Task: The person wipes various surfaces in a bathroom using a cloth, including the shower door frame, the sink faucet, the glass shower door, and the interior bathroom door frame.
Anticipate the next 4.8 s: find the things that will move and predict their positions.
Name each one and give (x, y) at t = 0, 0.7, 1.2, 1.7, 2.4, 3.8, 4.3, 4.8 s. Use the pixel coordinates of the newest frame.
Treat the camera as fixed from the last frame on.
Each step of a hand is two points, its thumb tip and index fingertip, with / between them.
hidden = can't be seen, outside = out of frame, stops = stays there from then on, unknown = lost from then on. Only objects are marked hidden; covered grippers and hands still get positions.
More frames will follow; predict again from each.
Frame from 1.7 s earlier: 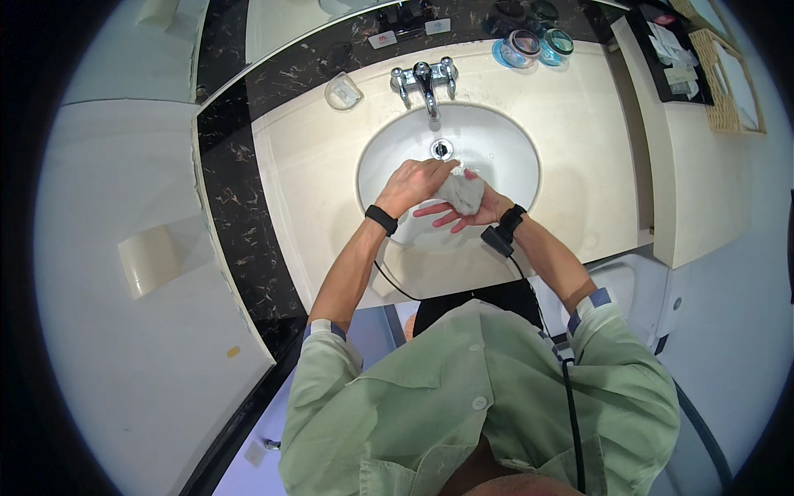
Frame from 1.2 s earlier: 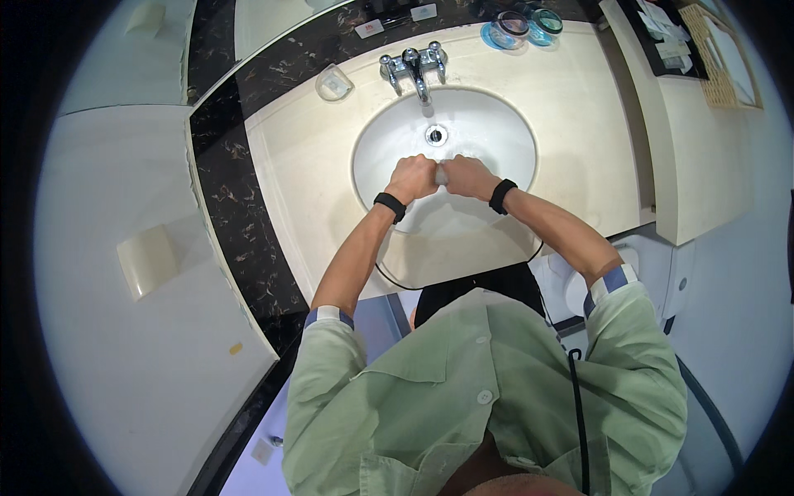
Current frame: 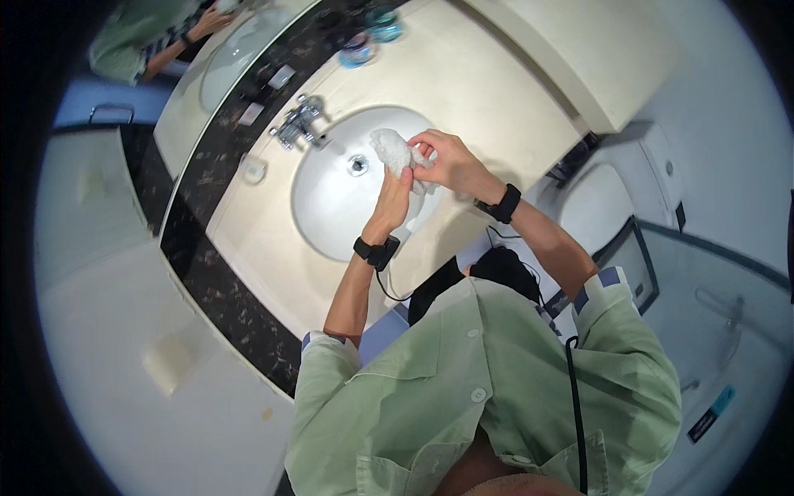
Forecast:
white cloth: (397, 156) (653, 252) (682, 321) (698, 341) (719, 400) (734, 437) hidden hidden
left hand: (411, 168)/(405, 146) (640, 229)/(630, 223) (685, 294)/(692, 290) (707, 320)/(702, 317) (730, 376)/(742, 372) (733, 429)/(740, 436) unknown
right hand: (418, 167)/(411, 146) (664, 277)/(666, 272) (673, 345)/(682, 342) (689, 370)/(684, 369) (706, 429)/(707, 433) unknown

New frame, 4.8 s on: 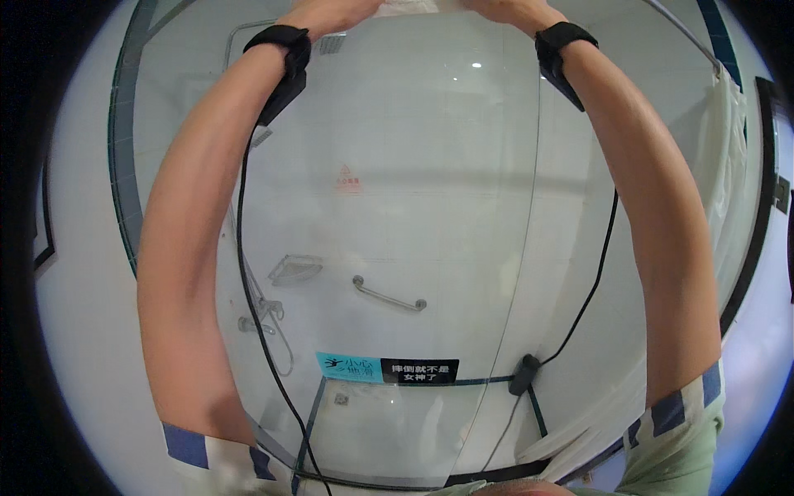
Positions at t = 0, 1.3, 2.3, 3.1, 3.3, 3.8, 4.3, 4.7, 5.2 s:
white cloth: (419, 6) (352, 242) (272, 133) (284, 344) (256, 312) (226, 117) (196, 181) (220, 326) (237, 362)
left hand: outside (343, 261)/(329, 223) (258, 146)/(248, 104) (284, 354)/(266, 339) (251, 316)/(231, 296) (215, 135)/(203, 104) (187, 186)/(183, 162) (216, 331)/(199, 315) (235, 366)/(217, 355)
right hand: outside (372, 266)/(354, 216) (288, 158)/(286, 103) (302, 364)/(277, 336) (271, 330)/(245, 300) (234, 139)/(232, 92) (197, 186)/(191, 138) (229, 335)/(210, 308) (242, 368)/(224, 350)

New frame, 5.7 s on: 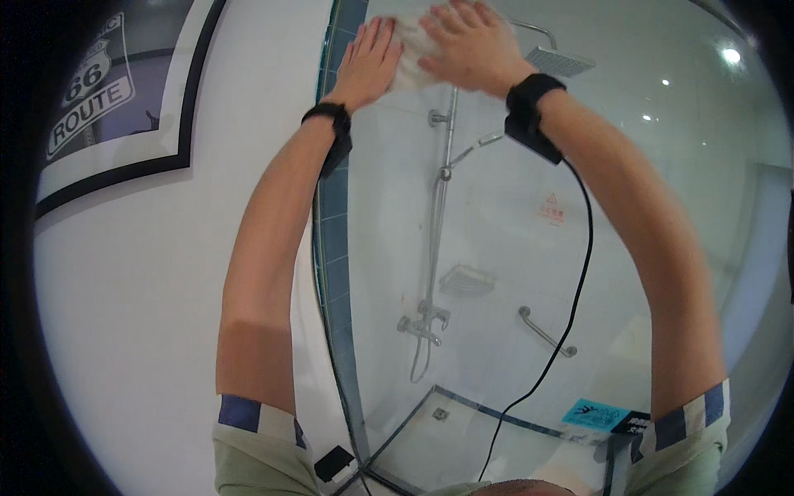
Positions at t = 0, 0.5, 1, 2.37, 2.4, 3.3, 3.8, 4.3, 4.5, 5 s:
white cloth: (413, 52) (388, 110) (370, 161) (425, 277) (428, 280) (460, 306) (472, 310) (486, 386) (513, 346) (487, 373)
left hand: (393, 61)/(390, 32) (377, 38)/(376, 17) (361, 163)/(353, 139) (450, 309)/(412, 283) (454, 311)/(418, 285) (446, 331)/(448, 310) (466, 332)/(464, 301) (473, 398)/(481, 383) (500, 369)/(508, 349) (470, 384)/(479, 371)
right hand: (428, 59)/(428, 20) (402, 27)/outside (371, 138)/(369, 109) (442, 293)/(420, 256) (448, 295)/(425, 259) (455, 329)/(472, 299) (477, 337)/(482, 303) (487, 402)/(495, 380) (515, 362)/(523, 331) (477, 394)/(492, 371)

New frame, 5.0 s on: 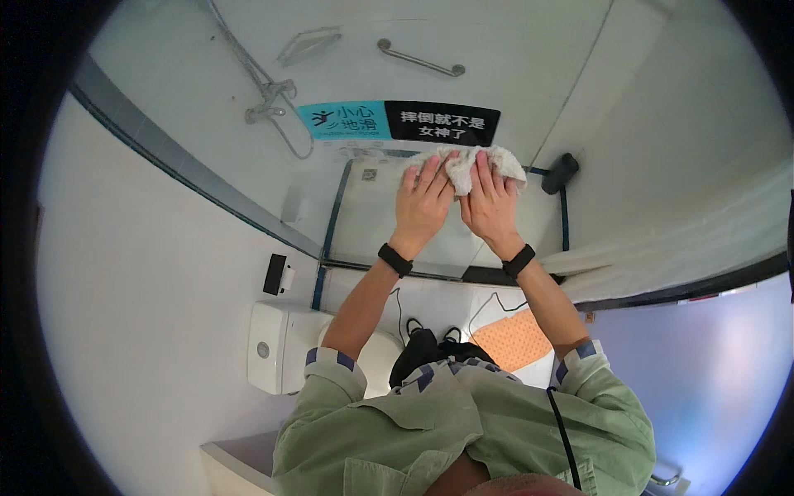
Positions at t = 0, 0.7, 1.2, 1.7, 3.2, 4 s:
white cloth: (460, 170) (337, 158) (256, 122) (275, 182) (239, 177) (234, 190)
left hand: (448, 190)/(450, 170) (328, 173)/(324, 154) (259, 153)/(243, 133) (285, 201)/(268, 184) (243, 174)/(238, 169) (251, 190)/(235, 187)
right hand: (460, 196)/(466, 166) (354, 184)/(340, 151) (273, 151)/(249, 122) (290, 181)/(265, 160) (354, 142)/(334, 138) (371, 140)/(354, 139)

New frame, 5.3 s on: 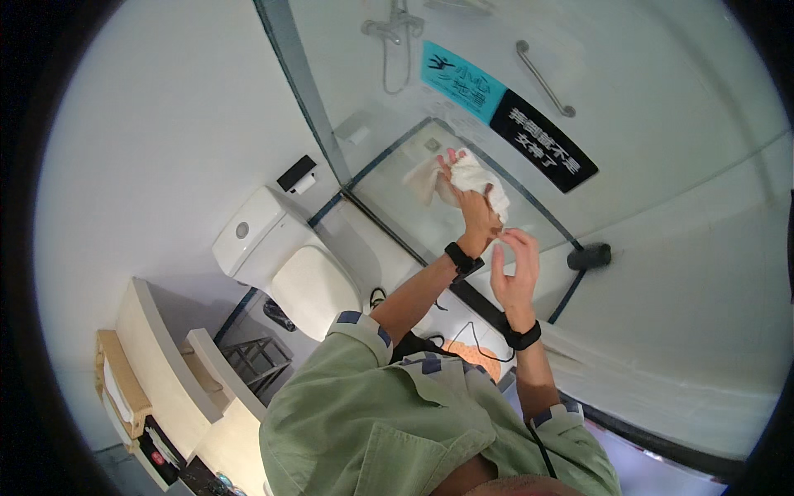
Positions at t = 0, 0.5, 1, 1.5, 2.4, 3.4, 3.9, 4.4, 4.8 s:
white cloth: (464, 180) (539, 239) (466, 179) (336, 90) (331, 117) (480, 255) (397, 188) (325, 120) (324, 134)
left hand: (505, 200)/(490, 166) (550, 266)/(568, 250) (468, 197)/(467, 173) (372, 107)/(351, 90) unknown
right hand: (497, 247)/(499, 237) (561, 276)/(583, 263) (448, 205)/(469, 189) (326, 110)/(334, 82) (344, 122)/(332, 106) (485, 274)/(484, 250) (389, 197)/(387, 175) (323, 132)/(324, 116) (329, 140)/(323, 125)

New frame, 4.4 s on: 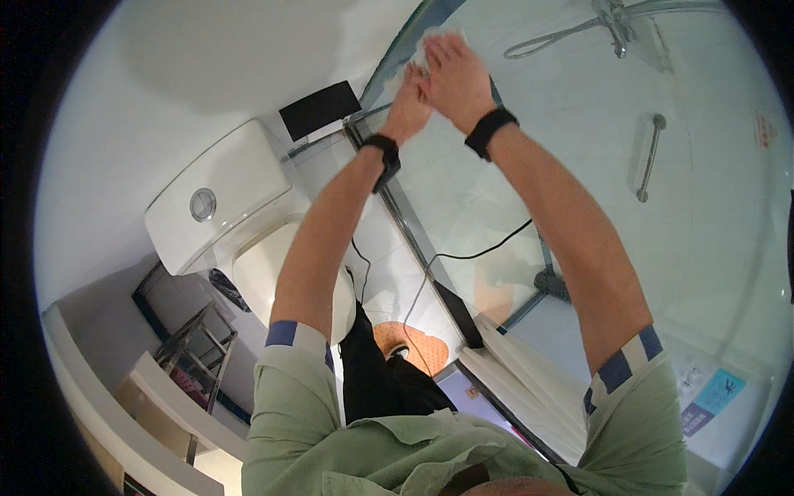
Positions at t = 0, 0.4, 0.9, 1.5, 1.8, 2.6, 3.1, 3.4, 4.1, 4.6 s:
white cloth: (422, 56) (395, 70) (457, 247) (486, 303) (444, 214) (411, 149) (451, 259) (469, 292) (466, 317) (486, 308)
left hand: (432, 86)/(427, 68) (433, 101)/(421, 77) (485, 268)/(474, 245) (504, 321)/(495, 300) (463, 231)/(455, 216) (419, 163)/(409, 144) (464, 279)/(465, 270) (476, 307)/(478, 298) (458, 310)/(455, 300) (483, 292)/(475, 275)
right hand: (415, 79)/(426, 48) (408, 90)/(408, 57) (466, 267)/(470, 242) (485, 320)/(491, 300) (447, 228)/(454, 206) (405, 130)/(394, 105) (461, 261)/(445, 243) (482, 301)/(471, 285) (472, 323)/(480, 318) (483, 312)/(490, 316)

